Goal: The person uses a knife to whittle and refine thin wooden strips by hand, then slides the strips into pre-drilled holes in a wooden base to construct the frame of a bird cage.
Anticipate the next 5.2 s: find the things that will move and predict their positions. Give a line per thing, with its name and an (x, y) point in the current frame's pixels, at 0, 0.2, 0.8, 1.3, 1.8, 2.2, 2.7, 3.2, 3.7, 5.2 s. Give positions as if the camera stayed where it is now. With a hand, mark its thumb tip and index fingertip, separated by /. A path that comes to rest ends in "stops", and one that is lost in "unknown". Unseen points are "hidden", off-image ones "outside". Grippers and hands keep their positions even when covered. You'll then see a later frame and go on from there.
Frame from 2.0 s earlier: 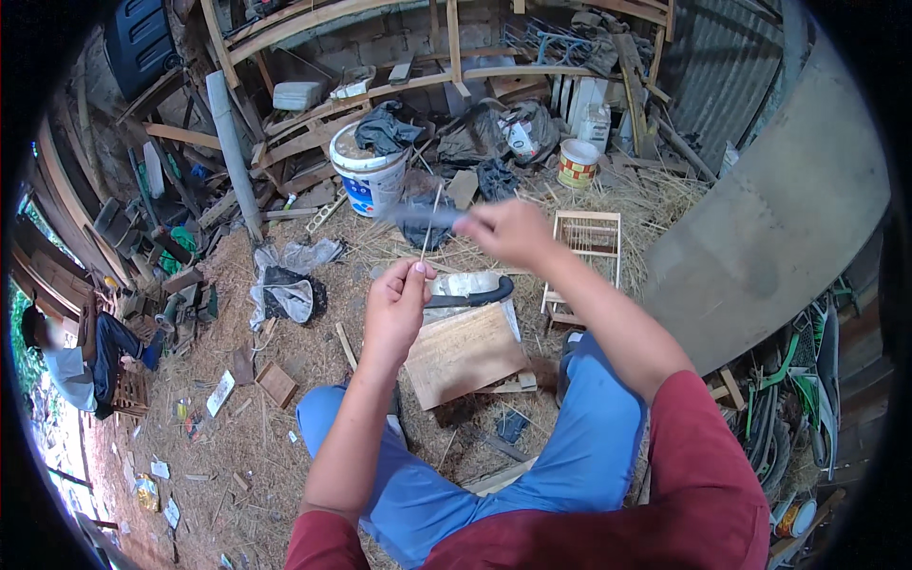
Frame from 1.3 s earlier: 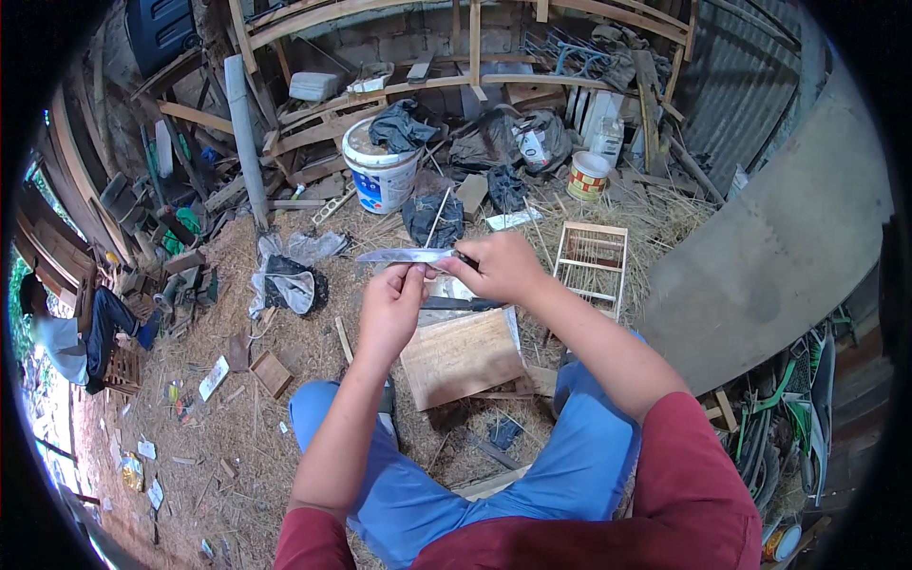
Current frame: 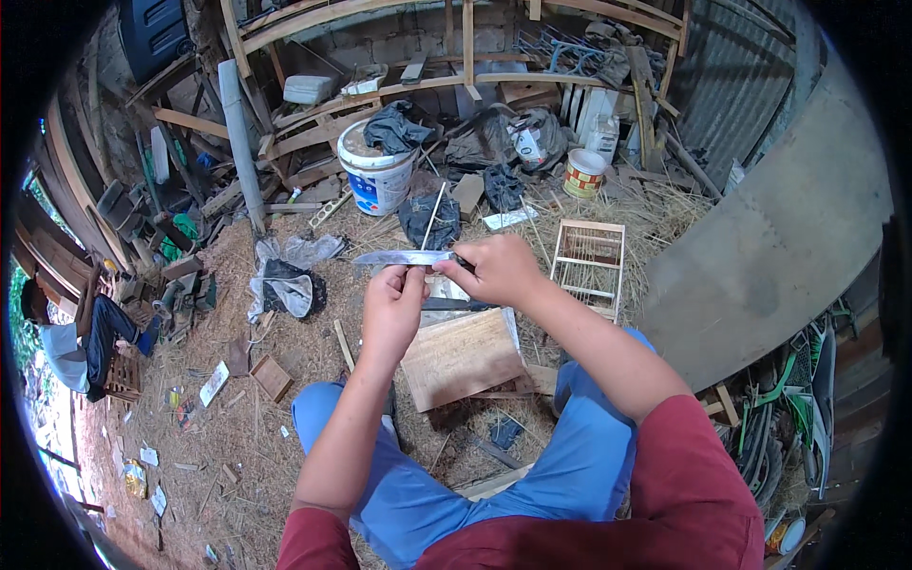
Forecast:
black-handled knife: (422, 258) (437, 241) (433, 241) (503, 180) (431, 253) (478, 191) (477, 182) (425, 260) (459, 214) (497, 179)
thin wooden strip: (425, 242) (424, 234) (427, 230) (442, 249) stops
right hand: (438, 269)/(472, 268) (455, 238)/(484, 242) (451, 252)/(478, 259) (511, 190)/(524, 211) (451, 260)/(483, 260) (491, 210)/(504, 229) (492, 199)/(511, 216) (449, 265)/(481, 267) (480, 227)/(501, 243) (503, 190)/(517, 209)

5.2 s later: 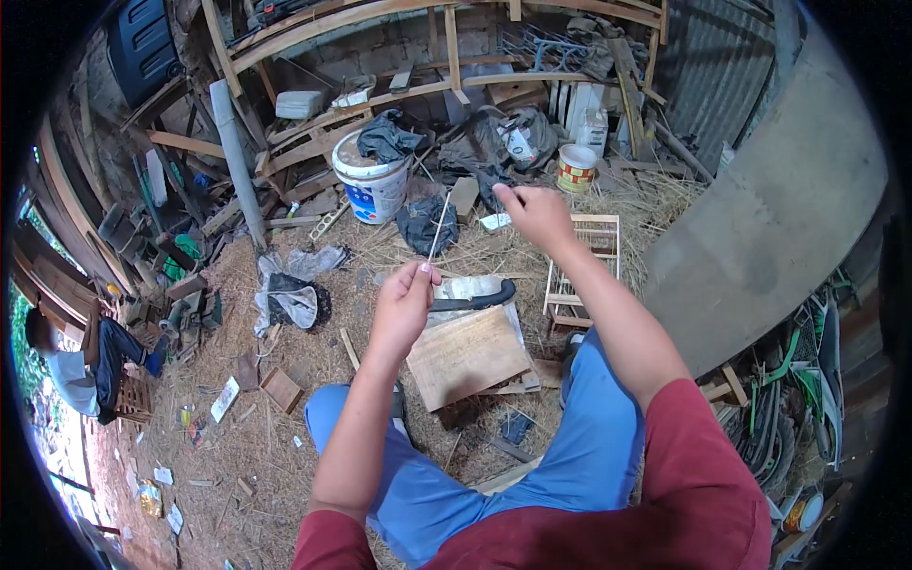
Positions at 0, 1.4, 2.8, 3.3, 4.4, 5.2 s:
black-handled knife: (487, 177) (462, 189) (428, 260) (449, 218) (420, 254) (422, 245)
right hand: (494, 187)/(509, 205) (472, 211)/(495, 224) (450, 261)/(479, 262) (461, 231)/(488, 244) (440, 262)/(468, 262) (442, 252)/(473, 257)

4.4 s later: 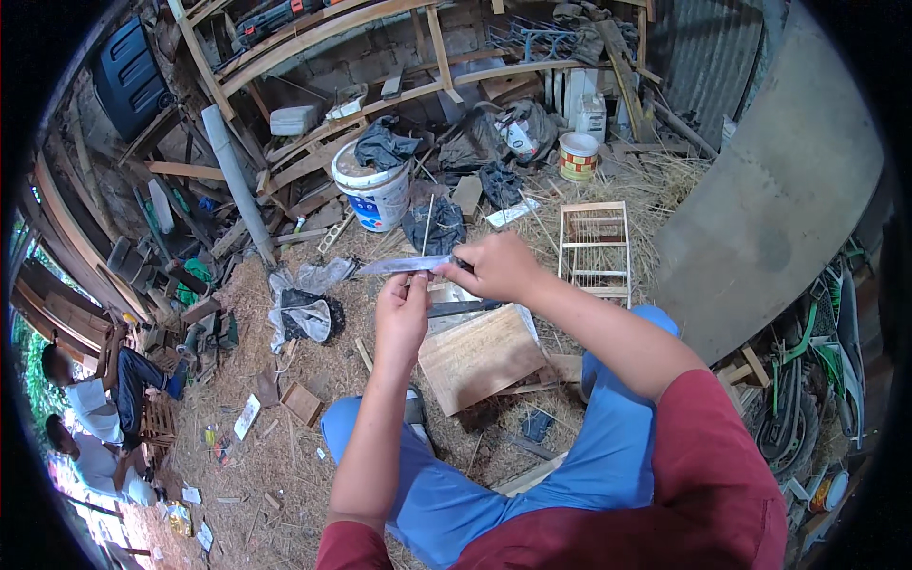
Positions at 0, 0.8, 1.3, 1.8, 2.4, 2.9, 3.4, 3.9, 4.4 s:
black-handled knife: (422, 262) (423, 253) (458, 193) (469, 174) (480, 173) (461, 195) (445, 238) (490, 159) (482, 178)
thin wooden strip: (425, 248) (424, 239) (429, 251) (428, 249) (430, 250) (441, 258) (441, 260) (459, 260) (463, 261)
left hand: (423, 273)/(432, 277) (419, 271)/(432, 276) (426, 276)/(437, 282) (425, 274)/(433, 280) (429, 276)/(439, 281) (435, 279)/(449, 287) (438, 280)/(451, 289) (454, 288)/(458, 291) (458, 281)/(462, 285)
right hand: (442, 269)/(472, 266) (443, 259)/(476, 261) (473, 208)/(493, 224) (481, 193)/(504, 208) (487, 191)/(509, 210) (473, 213)/(498, 226) (463, 241)/(489, 245) (496, 190)/(497, 216) (473, 232)/(475, 234)

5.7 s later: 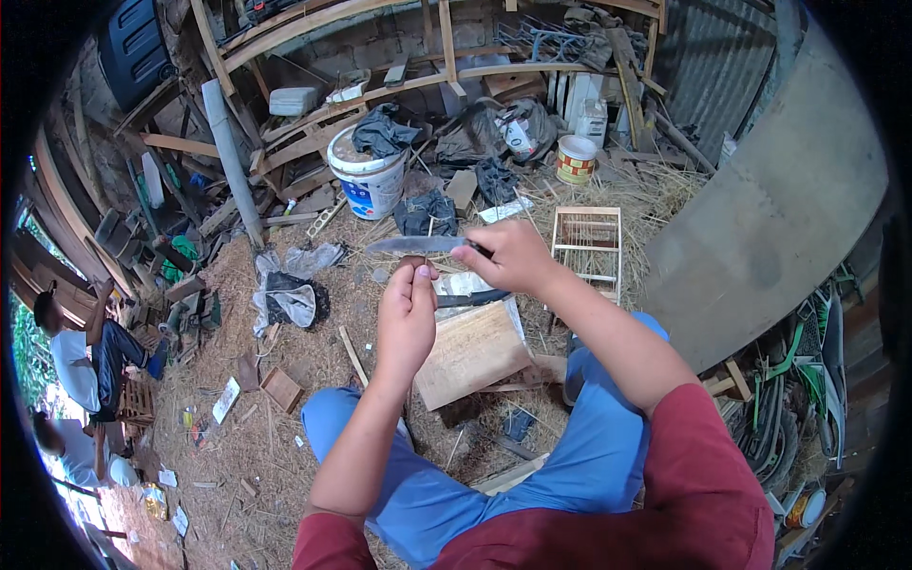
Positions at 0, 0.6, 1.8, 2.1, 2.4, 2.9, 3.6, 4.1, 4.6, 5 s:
black-handled knife: (435, 244) (429, 238) (458, 214) (481, 205) (495, 184) (523, 183) (520, 169) (436, 236) (432, 258) (429, 256)
thin wooden strip: (428, 256) (418, 252) (375, 242) (382, 236) (396, 228) (428, 226) (464, 233) (440, 193) stops
left hand: (426, 269)/(437, 277) (419, 265)/(430, 275) (338, 244)/(340, 235) (341, 243)/(344, 235) (342, 243)/(345, 238) (380, 245)/(371, 233) (431, 272)/(434, 279) (419, 256)/(426, 268) (426, 266)/(434, 275) (426, 264)/(435, 276)
right hand: (456, 252)/(484, 252) (451, 247)/(478, 247) (457, 235)/(472, 266) (460, 236)/(477, 245) (470, 221)/(481, 233) (490, 201)/(486, 214) (493, 200)/(496, 212) (457, 247)/(470, 263) (447, 269)/(474, 268) (446, 265)/(478, 257)

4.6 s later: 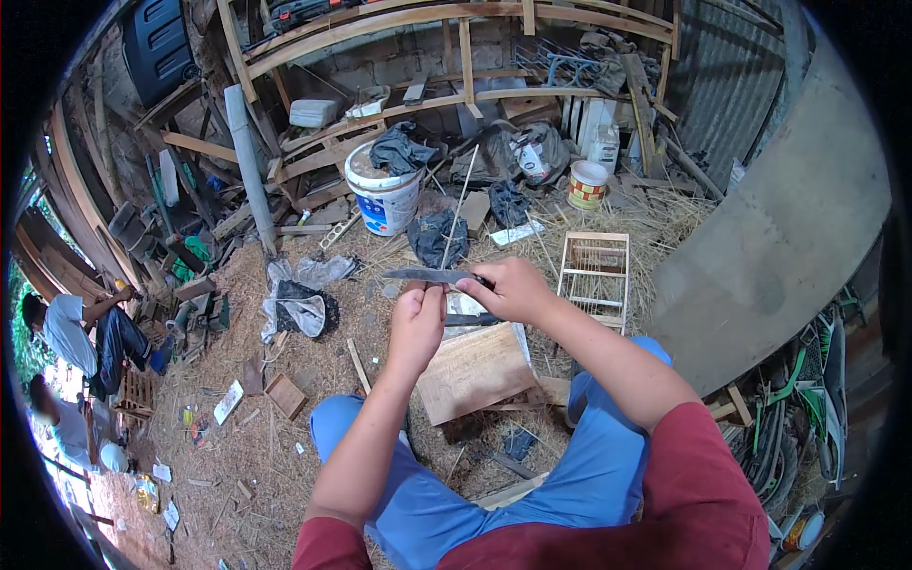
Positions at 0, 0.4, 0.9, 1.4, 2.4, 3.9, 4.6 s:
black-handled knife: (445, 276) (442, 275) (563, 166) (434, 283) (494, 201) (522, 191) (564, 182)
thin wooden strip: (457, 212) (452, 209) (475, 218) (438, 203) (433, 198) (478, 215) (517, 269)
left hand: (438, 284)/(446, 293) (438, 282)/(447, 294) (448, 298)/(459, 314) (424, 284)/(435, 298) (427, 278)/(432, 282) (456, 297)/(465, 305) (482, 320)/(487, 333)
right hand: (458, 288)/(484, 288) (458, 284)/(488, 278) (558, 179)/(558, 196) (457, 290)/(488, 288) (499, 224)/(512, 243) (527, 205)/(522, 241) (535, 211)/(538, 215)

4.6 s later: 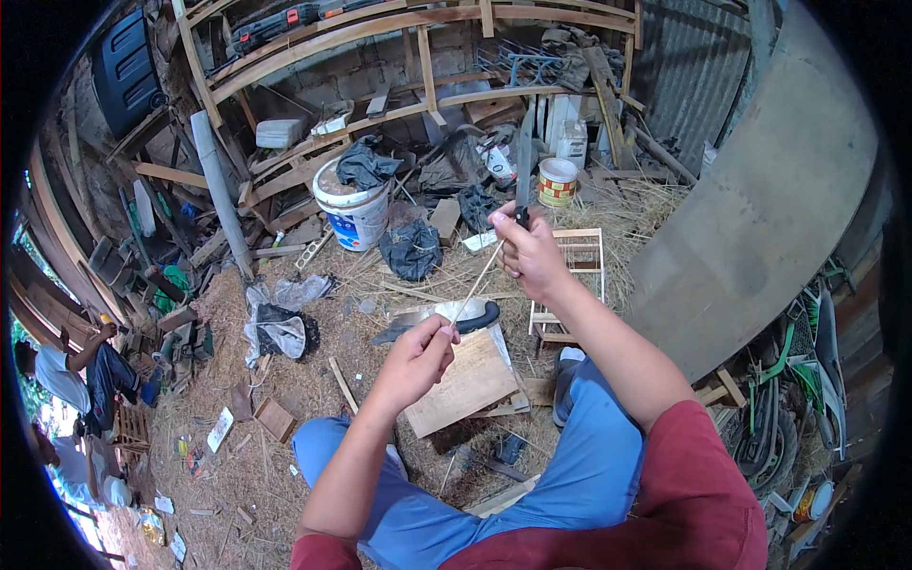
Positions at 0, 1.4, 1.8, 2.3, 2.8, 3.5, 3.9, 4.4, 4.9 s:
black-handled knife: (523, 185) (490, 188) (481, 195) (414, 281) (414, 299) (430, 259) (411, 301) (425, 270) (452, 201)
thin wooden strip: (482, 278) (446, 271) (393, 284) (401, 267) (412, 281) (411, 288) (418, 282) (407, 293) (418, 289)
left hand: (451, 332)/(457, 344) (435, 311)/(444, 312) (399, 299)/(409, 302) (398, 297)/(407, 303) (411, 308)/(419, 318) (408, 306)/(418, 319) (412, 312)/(420, 324) (407, 309)/(415, 322) (414, 311)/(422, 325)
right hand: (495, 218)/(499, 221) (468, 221)/(469, 228) (462, 234)/(465, 242) (433, 291)/(458, 288) (432, 306)/(460, 299) (451, 263)/(475, 272) (433, 299)/(462, 291) (440, 279)/(466, 281) (458, 233)/(483, 243)

